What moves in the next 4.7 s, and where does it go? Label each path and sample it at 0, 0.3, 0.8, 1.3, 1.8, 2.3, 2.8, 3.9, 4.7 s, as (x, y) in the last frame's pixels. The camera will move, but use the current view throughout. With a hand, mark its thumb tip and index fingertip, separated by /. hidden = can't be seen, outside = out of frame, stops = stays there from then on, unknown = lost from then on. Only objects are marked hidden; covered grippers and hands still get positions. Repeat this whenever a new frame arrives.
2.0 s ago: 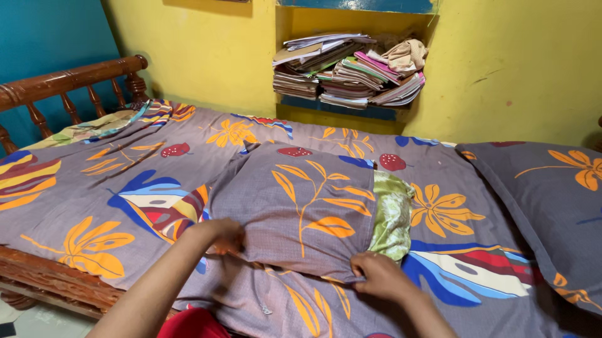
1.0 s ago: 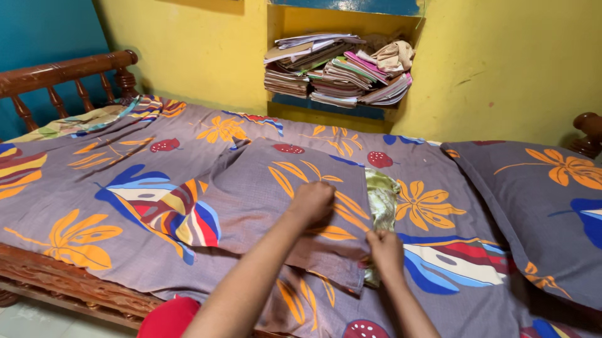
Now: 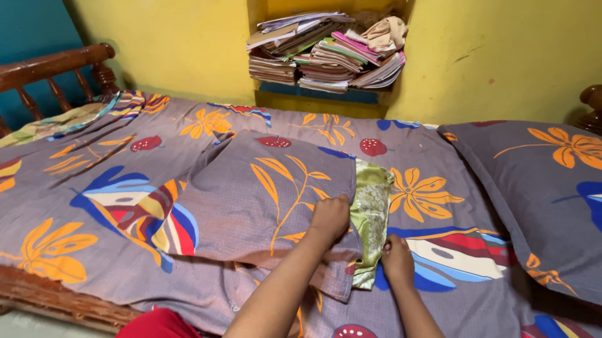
purple floral pillowcase: (268, 202) (273, 203) (283, 200) (279, 201) (276, 205) (273, 205) (276, 203) (275, 206) (284, 209)
green satin pillow: (370, 221) (377, 223) (382, 218) (380, 218) (371, 230) (372, 189) (372, 189) (385, 199) (388, 189)
left hand: (342, 208)/(340, 206) (371, 209)/(366, 205) (375, 239)/(367, 232) (371, 255)/(368, 249) (369, 259)/(363, 250) (371, 258)/(372, 246) (370, 269)/(363, 266) (284, 214)/(291, 200) (300, 207)/(302, 204)
right hand: (385, 249)/(386, 244) (389, 247)/(388, 243) (391, 250)/(390, 239) (386, 244)/(389, 246) (359, 181)/(367, 181) (342, 192)/(350, 195) (354, 207)/(363, 214) (364, 225)/(366, 230) (383, 217)/(387, 211)

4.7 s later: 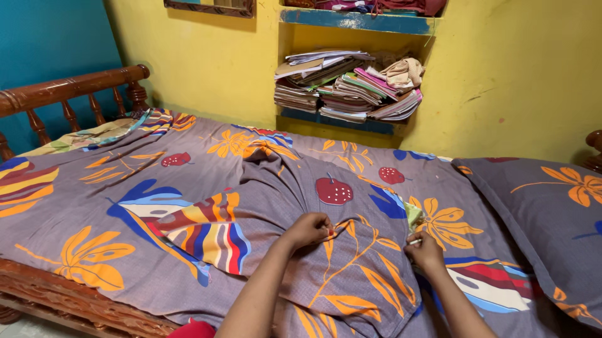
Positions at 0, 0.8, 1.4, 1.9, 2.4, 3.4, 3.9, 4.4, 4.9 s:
purple floral pillowcase: (310, 235) (312, 232) (314, 238) (310, 235) (297, 209) (358, 175) (387, 183) (387, 201) (381, 205)
green satin pillow: (414, 221) hidden hidden hidden (400, 230) (424, 268) (432, 275) (448, 246) (445, 239)
left hand: (330, 233)/(332, 231) (323, 240)/(328, 226) (373, 299)/(382, 278) (376, 305)/(379, 302) (382, 203)/(388, 194) (478, 186)/(480, 115) (402, 220)/(395, 177) (370, 270)/(370, 252) (318, 238)/(318, 227)
right hand: (405, 248)/(409, 241) (437, 252)/(446, 242) (433, 287)/(437, 277) (410, 285)/(410, 270) (368, 251)/(398, 198) (435, 173)/(455, 166) (470, 205)/(473, 205) (425, 261)/(447, 249) (394, 237)/(403, 259)

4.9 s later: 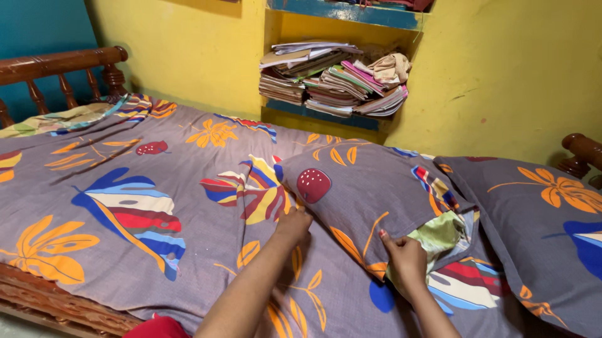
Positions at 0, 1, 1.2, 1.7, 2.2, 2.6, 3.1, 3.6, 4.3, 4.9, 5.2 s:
purple floral pillowcase: (372, 202) (392, 230) (393, 231) (393, 213) (393, 219) (392, 215) (389, 219) (346, 235) (365, 237) (347, 242) (351, 241)
green satin pillow: (435, 239) (480, 301) (490, 315) (485, 301) (482, 307) (487, 300) (490, 303) hidden hidden hidden hidden
left hand: (306, 233)/(306, 222) (300, 234)/(292, 203) (311, 234)/(308, 210) (292, 226)/(282, 188) (283, 209)/(284, 206) (279, 212)/(280, 206) (274, 213)/(270, 212) (207, 238)/(210, 242) (210, 224)/(214, 221) (233, 259)/(228, 245) (177, 241)/(179, 230)
right hand: (383, 235)/(392, 258) (468, 261)/(472, 262) (399, 274)/(424, 238) (401, 273)/(420, 244) (404, 276)/(421, 249) (412, 273)/(422, 247) (425, 269)/(425, 253) (398, 293)/(407, 283) (504, 260)/(508, 255) (460, 267)/(470, 259) (413, 264)/(419, 252)

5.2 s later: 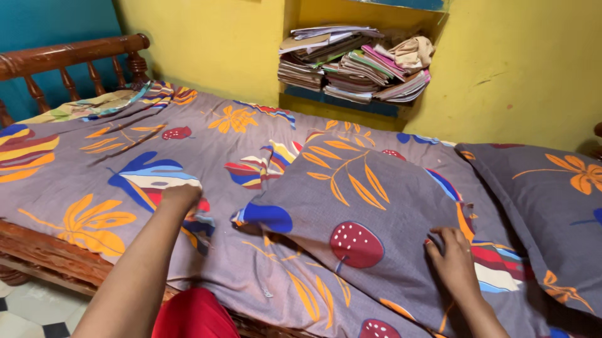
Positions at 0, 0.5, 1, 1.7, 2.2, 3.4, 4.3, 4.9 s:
left hand: (203, 219)/(204, 209) (349, 198)/(343, 175) (355, 190)/(332, 163) (340, 172)/(318, 156) (336, 173)/(316, 158) (332, 176)/(315, 162) (327, 191)/(316, 172) (310, 207)/(298, 185)
right hand: (428, 241)/(435, 230) (356, 219)/(360, 198) (363, 195)/(377, 180) (408, 183)/(419, 186) (418, 189)/(430, 188) (391, 161)/(397, 148) (394, 202)/(417, 196) (418, 234)/(445, 230)

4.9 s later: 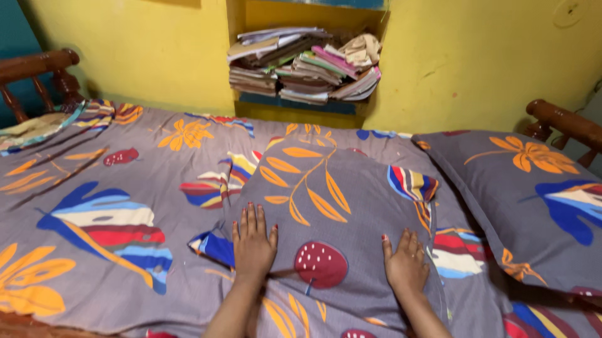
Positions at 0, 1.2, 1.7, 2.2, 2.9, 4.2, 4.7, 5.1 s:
purple floral pillowcase: (327, 223) (327, 223) (338, 234) (336, 233) (334, 232) (327, 227) (328, 229) (329, 218)
left hand: (274, 226)/(258, 204) (258, 244)/(248, 219) (247, 233)/(246, 231) (245, 224)/(241, 224) (249, 218)/(229, 218) (256, 215)/(226, 224) (258, 217)/(230, 227) (271, 186)/(244, 179)
right hand: (384, 238)/(408, 229) (394, 240)/(415, 244) (393, 240)/(416, 243) (392, 241)/(417, 241) (393, 240)/(417, 240) (389, 242)/(413, 240) (391, 244)/(415, 243) (397, 237)/(416, 238)

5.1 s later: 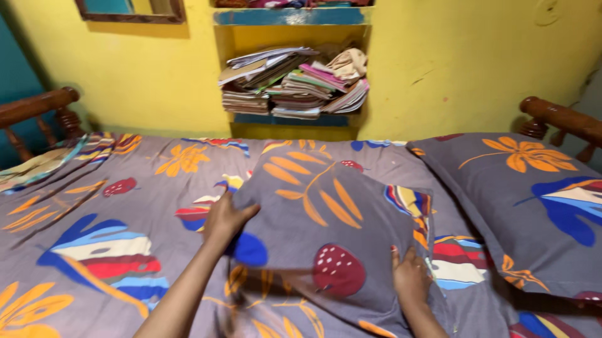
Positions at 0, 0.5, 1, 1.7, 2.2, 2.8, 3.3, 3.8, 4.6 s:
purple floral pillowcase: (325, 235) (390, 168) (350, 203) (344, 184) (349, 182) (347, 184) (340, 189) (331, 199) (361, 156)
left hand: (258, 209)/(232, 203) (375, 149)/(370, 114) (254, 175)/(252, 146) (171, 141)/(145, 93) (187, 88)/(189, 87) (196, 83)/(187, 66) (170, 72)/(151, 42) (180, 89)/(171, 72) (317, 193)/(341, 190)
right hand: (394, 250)/(414, 250) (377, 230)/(374, 222) (283, 264)/(280, 243) (371, 176)/(392, 142) (383, 179)/(396, 144) (387, 177)/(400, 144) (385, 184)/(394, 147) (373, 232)/(371, 159) (379, 232)/(386, 214)

